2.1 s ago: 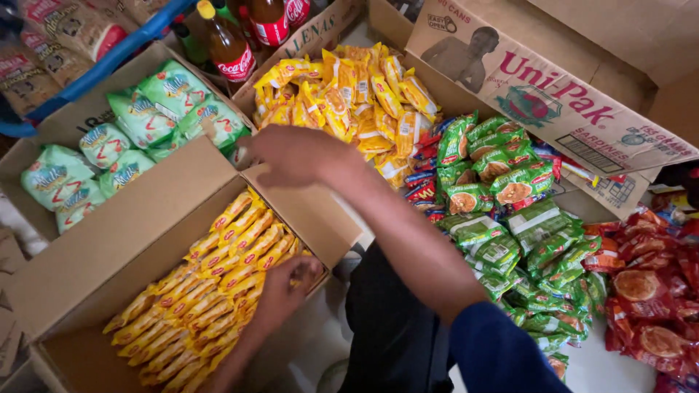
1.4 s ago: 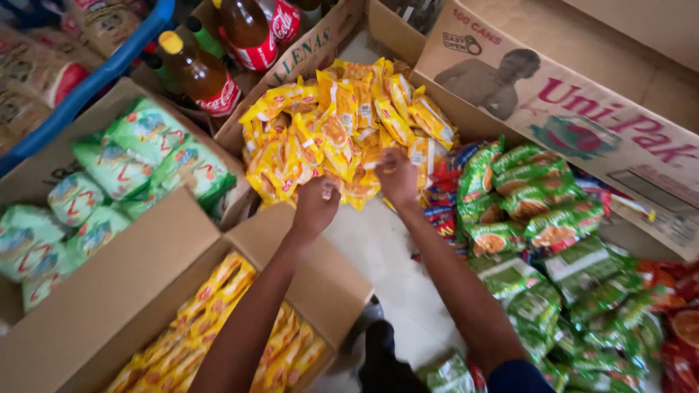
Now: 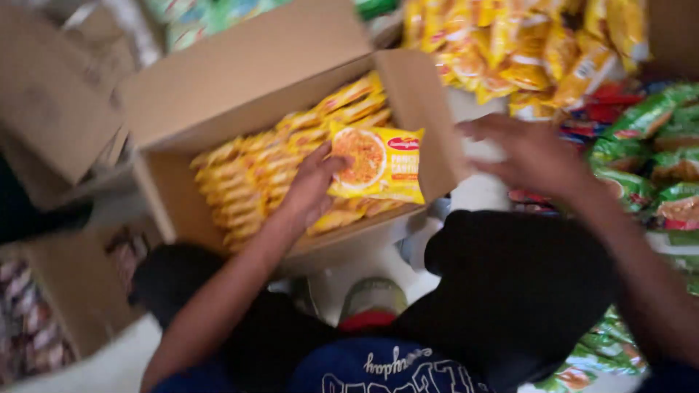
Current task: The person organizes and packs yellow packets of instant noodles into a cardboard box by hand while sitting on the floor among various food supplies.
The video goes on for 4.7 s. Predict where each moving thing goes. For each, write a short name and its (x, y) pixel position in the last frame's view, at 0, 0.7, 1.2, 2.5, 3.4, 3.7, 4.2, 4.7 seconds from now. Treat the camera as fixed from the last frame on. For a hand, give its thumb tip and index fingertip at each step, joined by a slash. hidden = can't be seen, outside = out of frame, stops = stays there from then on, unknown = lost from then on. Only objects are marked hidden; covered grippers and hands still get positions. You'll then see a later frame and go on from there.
yellow noodle packet: (377, 163) (301, 221) (304, 202) (328, 213) hidden hidden hidden hidden
yellow noodle packet: hidden hidden hidden hidden hidden (604, 47) (601, 53) (533, 118)
left hand: (348, 164)/(345, 146) (294, 187)/(307, 167) (300, 216)/(292, 204) (322, 221)/(326, 200) (362, 251)/(363, 236) (494, 103)/(484, 101) (508, 123)/(503, 125) (527, 98)/(525, 82)
right hand: (468, 170)/(459, 132) (312, 215)/(280, 207) (309, 213)/(306, 196) (343, 220)/(339, 214) (552, 103)/(559, 83) (584, 62)/(622, 35) (585, 79)/(609, 56) (531, 151)/(546, 126)

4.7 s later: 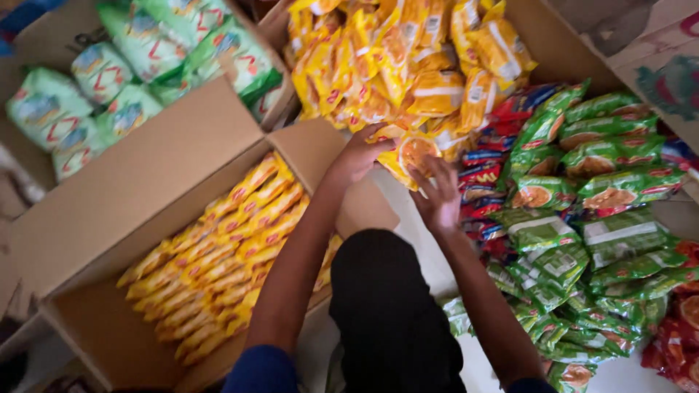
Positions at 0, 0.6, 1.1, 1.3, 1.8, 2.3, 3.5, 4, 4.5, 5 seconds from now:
yellow noodle packet: (406, 155) (317, 223) (190, 272) (223, 277) (241, 278) (246, 278) (230, 261) stops
yellow noodle packet: (501, 50) hidden hidden hidden hidden hidden (513, 53) (488, 41) (454, 118) (278, 159)
left hand: (393, 141)/(390, 124) (242, 237)/(252, 220) (171, 309)/(176, 292) (212, 302)/(213, 279) (231, 299)/(225, 284) (239, 297)/(231, 282) (424, 111)/(418, 102) (399, 158)/(395, 152) (399, 154)/(386, 121) (247, 228)/(234, 196)
right hand: (411, 188)/(411, 167) (350, 254)/(334, 235) (198, 304)/(182, 281) (221, 299)/(188, 285) (240, 293)/(237, 283) (247, 286)/(248, 281) (472, 81)/(487, 60) (491, 62)/(508, 32) (479, 118)/(479, 98) (257, 251)/(251, 189)

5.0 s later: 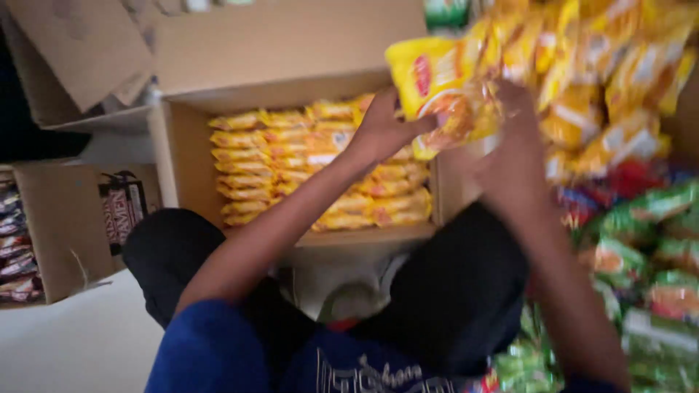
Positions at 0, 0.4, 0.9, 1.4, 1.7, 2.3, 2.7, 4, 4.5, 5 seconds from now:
yellow noodle packet: (325, 156) (334, 157) (345, 158) (356, 184) (356, 180) (342, 194) stops
yellow noodle packet: (442, 93) (335, 123) (355, 105) (348, 102) (332, 113) (333, 166) (341, 166) (341, 169) (344, 179) (365, 177)
left hand: (443, 119)/(439, 90) (354, 151)/(353, 139) (328, 151)/(327, 133) (346, 188)/(358, 170) (341, 195)/(363, 172) (306, 192)/(307, 187) (335, 165)/(334, 165) (333, 191)/(332, 147) (350, 168)/(352, 152) (365, 168)/(364, 167)
right hand: (450, 139)/(489, 84) (348, 161)/(346, 107) (355, 124)/(362, 90) (353, 121)/(352, 84) (347, 138)/(340, 101) (348, 171)/(322, 156) (361, 175)/(338, 158) (357, 191)/(343, 166) (339, 157)/(330, 146) (353, 126)/(349, 118)

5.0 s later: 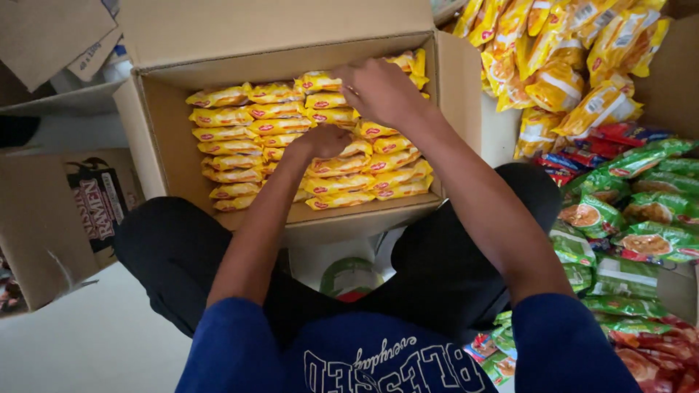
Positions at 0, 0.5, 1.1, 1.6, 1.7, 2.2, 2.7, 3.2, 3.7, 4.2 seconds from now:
yellow noodle packet: (352, 150) hidden hidden hidden hidden hidden hidden (336, 159) stops
yellow noodle packet: (596, 111) (596, 111) (596, 111) (600, 127) (593, 121) (587, 117) (526, 106) (361, 122) (328, 141) (325, 140)
left hand: (353, 139)/(351, 139) (335, 131)/(344, 117) (528, 103)/(527, 103) (574, 156)/(573, 139) (572, 153)/(575, 136) (584, 131)/(584, 115) (507, 116)/(527, 95) (340, 133)/(350, 108) (310, 154)/(311, 135) (315, 152)/(317, 126)
right hand: (349, 91)/(343, 83) (364, 80)/(354, 59) (592, 117)/(599, 116) (596, 119)/(639, 117) (589, 115)/(651, 100) (614, 111)/(624, 106) (571, 118)/(579, 83) (393, 135)/(375, 105) (348, 137)/(340, 130) (351, 142)/(345, 134)

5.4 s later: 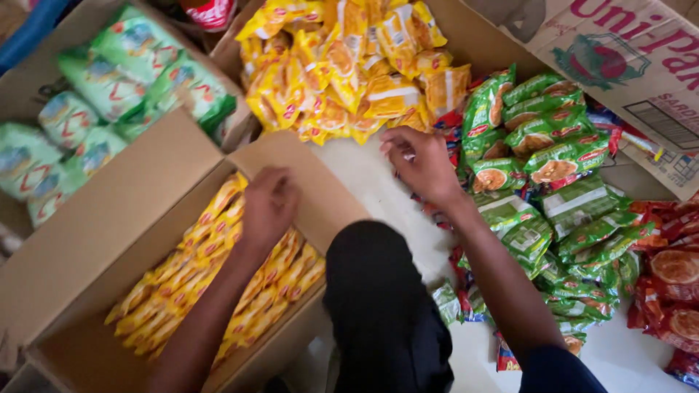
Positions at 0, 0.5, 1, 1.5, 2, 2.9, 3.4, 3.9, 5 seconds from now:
yellow noodle packet: (391, 96) (396, 98) (393, 107) (392, 143) (371, 141) (189, 242) (215, 239) (220, 243) hidden
left hand: (291, 186)/(291, 174) (385, 108)/(380, 88) (379, 101)/(377, 102) (373, 127)/(373, 132) (345, 160)/(335, 152) (161, 291)/(134, 267) (186, 280)/(180, 254) (196, 279)/(188, 249) (223, 222)/(206, 199)
right hand: (388, 149)/(384, 139) (415, 108)/(418, 87) (403, 114)/(404, 83) (402, 139)/(405, 125) (376, 153)/(385, 152) (164, 295)/(128, 278) (194, 248)/(187, 245) (208, 253)/(198, 251) (233, 229)/(221, 203)

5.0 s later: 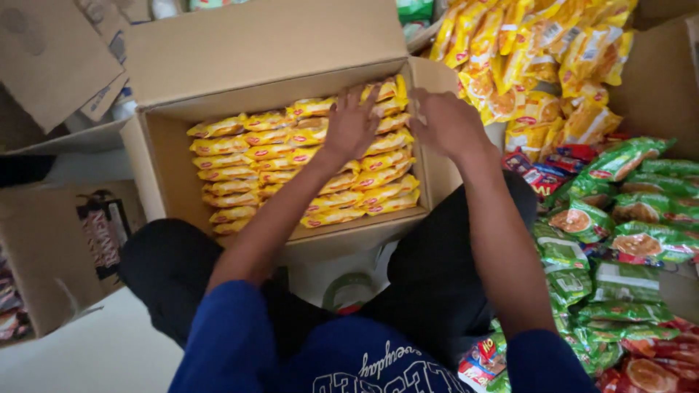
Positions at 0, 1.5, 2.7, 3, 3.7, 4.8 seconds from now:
yellow noodle packet: hidden hidden (522, 126) (530, 142) (424, 149) (301, 117)
left hand: (377, 117)/(377, 87) (429, 128)/(425, 100) (507, 129)/(498, 128) (512, 140)/(499, 134) (392, 131)/(402, 131) (291, 126)/(295, 107)
right hand: (410, 128)/(411, 99) (546, 147)/(556, 100) (521, 135)/(522, 137) (553, 166)/(581, 143) (477, 161)/(484, 154) (329, 106)/(329, 106)

